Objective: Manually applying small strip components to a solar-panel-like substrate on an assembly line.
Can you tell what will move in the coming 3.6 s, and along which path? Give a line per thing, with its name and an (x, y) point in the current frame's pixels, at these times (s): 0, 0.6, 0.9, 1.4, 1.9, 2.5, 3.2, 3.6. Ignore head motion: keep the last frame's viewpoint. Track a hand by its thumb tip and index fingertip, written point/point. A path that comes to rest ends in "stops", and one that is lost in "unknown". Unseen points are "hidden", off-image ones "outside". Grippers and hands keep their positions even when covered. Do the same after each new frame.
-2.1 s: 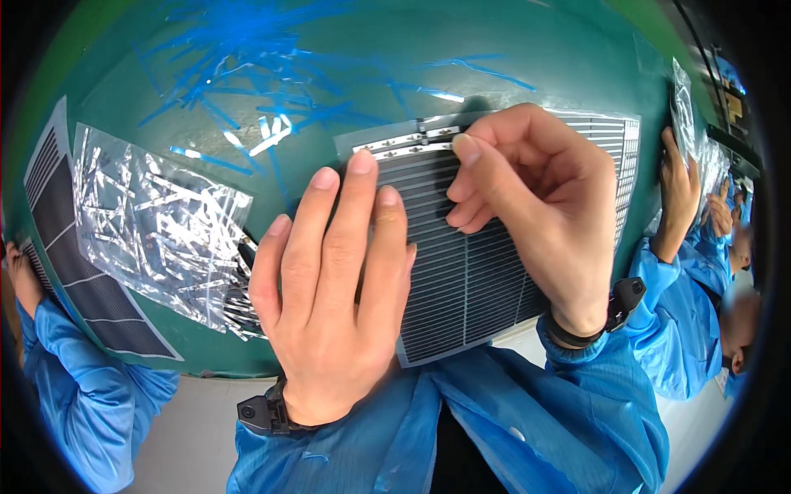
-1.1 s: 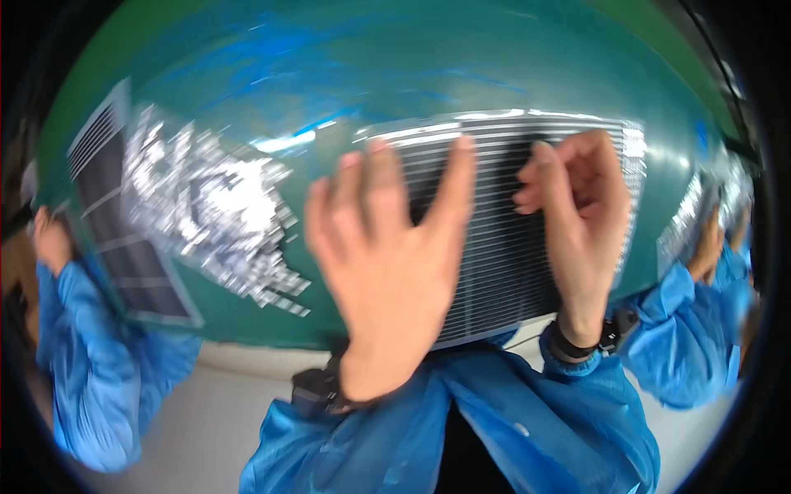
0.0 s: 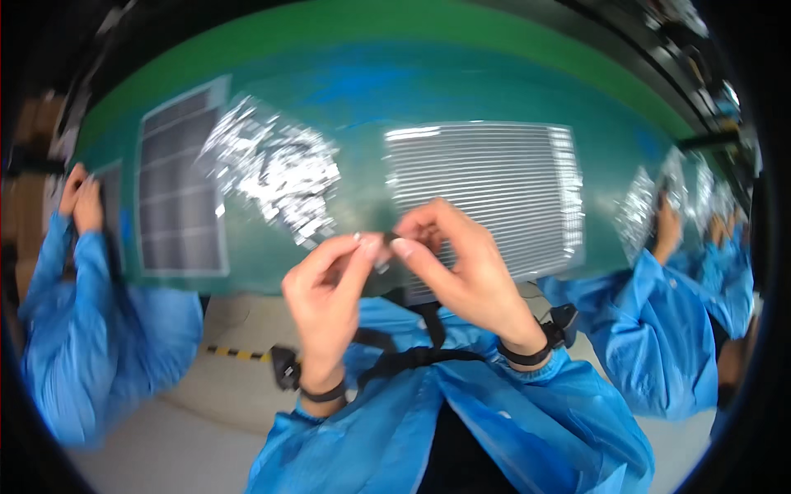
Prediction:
white circuit strip: (384, 245) (414, 247) (402, 248) (422, 234) (455, 164) (391, 158) (383, 152) (384, 150)
left hand: (367, 252)/(367, 241) (388, 252)/(385, 248) (399, 256)/(395, 247) (401, 249)/(405, 238) (319, 144)/(324, 119) (387, 234)/(381, 192) (392, 222)/(375, 179) (397, 225)/(374, 169)
right hand: (398, 250)/(407, 234) (429, 252)/(428, 246) (432, 254)/(430, 247) (435, 244)/(439, 228) (486, 169)/(485, 173) (423, 159)/(421, 168) (416, 144)/(415, 154) (415, 143)/(414, 155)

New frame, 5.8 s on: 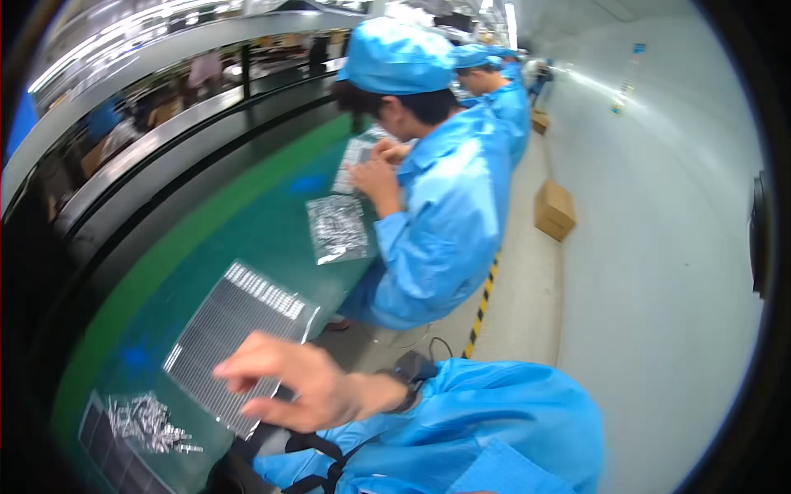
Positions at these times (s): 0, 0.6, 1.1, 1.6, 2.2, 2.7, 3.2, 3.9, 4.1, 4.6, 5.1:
white circuit strip: hidden hidden hidden hidden hidden (223, 423) (212, 401) (223, 405) (246, 404) (244, 387) (241, 337)
right hand: (247, 419)/(218, 367) (247, 464)/(237, 454) (228, 390)/(214, 380) (213, 348)/(190, 331) (213, 386)/(199, 377) (215, 423)/(209, 418) (200, 394)/(195, 393) (208, 385)/(206, 383) (211, 387)/(210, 386) (217, 369)/(210, 363) (224, 321)/(226, 321)

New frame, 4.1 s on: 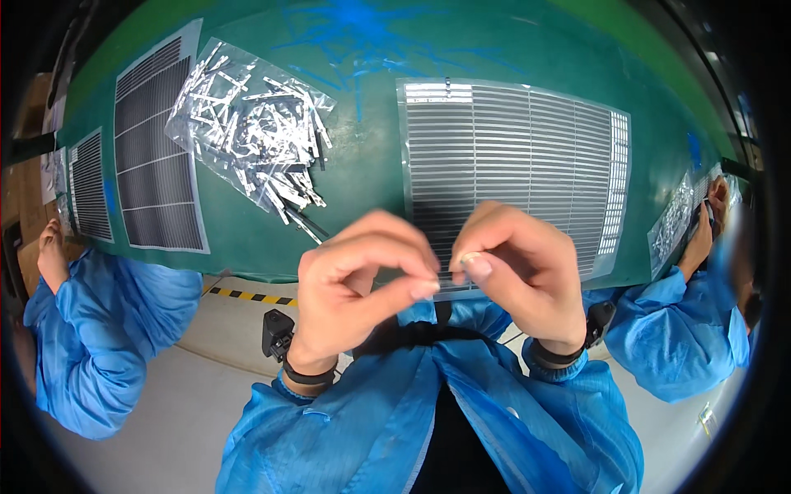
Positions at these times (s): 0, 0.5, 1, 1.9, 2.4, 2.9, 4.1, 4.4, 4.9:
white circuit strip: (445, 272) (472, 250) (520, 171) (451, 120) (453, 120) (452, 121) (449, 145) stops
white circuit strip: hidden hidden hidden hidden hidden hidden (324, 243) (314, 237) (348, 243)
left hand: (429, 281)/(426, 269) (437, 261)/(440, 249) (340, 122)/(345, 82) (441, 204)/(439, 147) unknown
right hand: (460, 260)/(460, 257) (499, 246)/(503, 232) (556, 176)/(556, 176) (498, 110)/(490, 123) (497, 111)/(490, 120) (488, 117)/(487, 122) (559, 192)/(570, 143) (553, 202)/(562, 153) (410, 259)/(401, 239)

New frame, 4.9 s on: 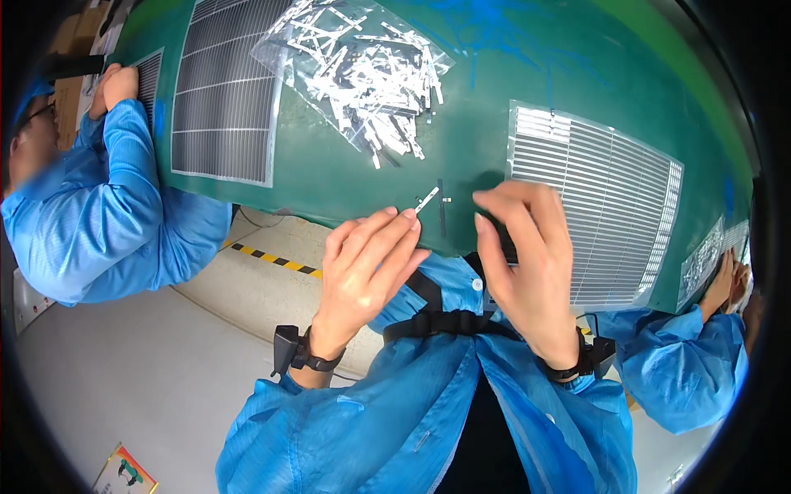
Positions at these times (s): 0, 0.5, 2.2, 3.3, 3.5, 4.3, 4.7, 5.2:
white circuit strip with dark backing: (442, 207) (432, 207) (526, 224) (574, 227) (640, 225) (540, 137) stops
white circuit strip: (423, 203) (406, 177) (398, 174) stops
left hand: (413, 254)/(415, 229) (399, 194)/(394, 178) (505, 230)/(514, 219) (505, 241)/(514, 226) (468, 200)/(485, 181) (499, 200)/(519, 157) stops
right hand: (487, 227)/(488, 203) (460, 208)/(458, 197) (560, 244)/(560, 235) (598, 243)/(607, 234) (660, 227)/(658, 226) (573, 150)/(564, 153) stops

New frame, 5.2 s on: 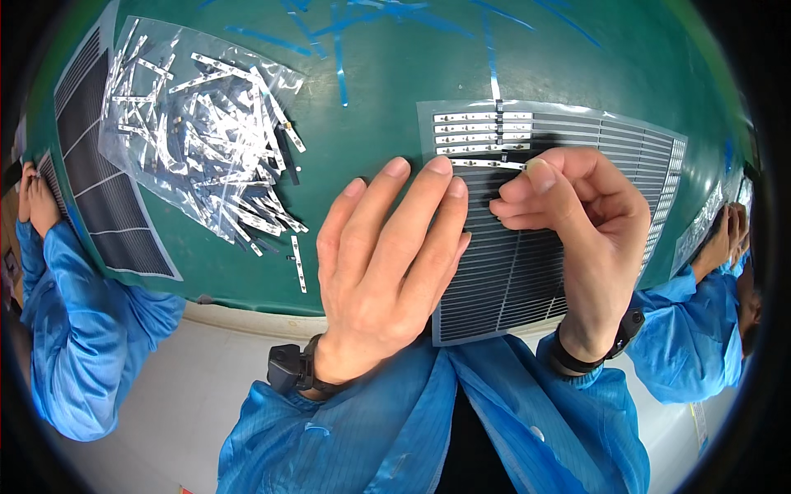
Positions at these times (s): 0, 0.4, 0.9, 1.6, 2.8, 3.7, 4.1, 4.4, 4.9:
white circuit strip: (299, 263) (299, 263) (299, 263) (328, 253) (395, 318) (627, 249) (539, 176) (498, 175) (494, 169)
left hand: (445, 236)/(457, 189) (464, 230)/(463, 162) (488, 219)/(496, 161) (316, 263)/(306, 260) (385, 296)/(387, 295) (334, 126)/(339, 71) (428, 230)/(441, 195) (458, 239)/(464, 199) (457, 240)/(464, 196)
right hand: (546, 161)/(529, 162) (534, 162)/(523, 159) (652, 153)/(637, 180) (463, 230)/(471, 218) (455, 308)/(451, 302) (648, 262)/(649, 258) (587, 186)/(577, 187) (559, 173)/(543, 181) (555, 168)/(539, 176)

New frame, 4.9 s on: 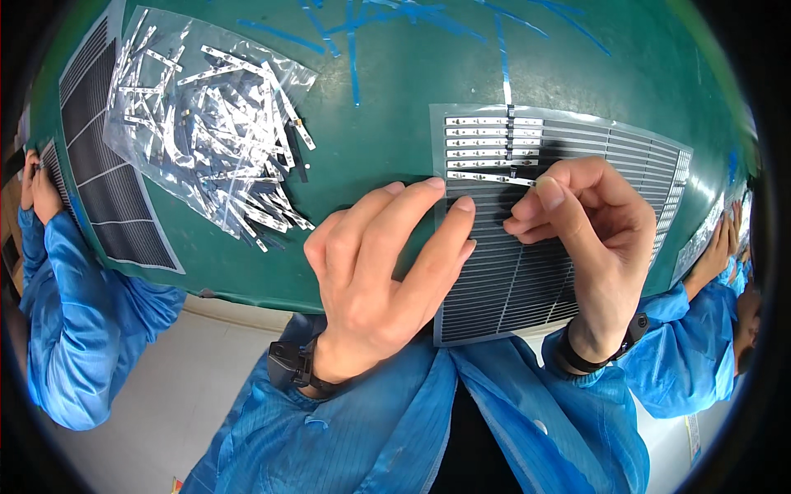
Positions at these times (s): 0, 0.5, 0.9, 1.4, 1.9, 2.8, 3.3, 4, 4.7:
white circuit strip: (492, 178) (484, 173) (475, 164) (480, 152) (496, 135) (484, 164) stops
white circuit strip with dark backing: hidden hidden hidden hidden hidden hidden (316, 189) (387, 251) (448, 346)
clear plastic bag of strips: (205, 117) (205, 117) (205, 117) (205, 117) (205, 117) (205, 117) (202, 126) (247, 106) (247, 106)
left hand: (453, 248)/(461, 204) (445, 243)/(441, 181) (476, 245)/(478, 178) (473, 205)/(471, 162) (467, 149)/(474, 130) (269, 268)/(264, 255) (280, 251)/(270, 234) (292, 282)/(279, 271) (459, 368)/(467, 353)
right hand: (555, 178)/(539, 186) (531, 183)/(529, 182) (637, 156)/(628, 188) (573, 168)/(579, 162) (524, 144)/(529, 134) (342, 179)/(350, 182) (340, 208)/(355, 203) (424, 293)/(433, 286) (486, 343)/(470, 330)

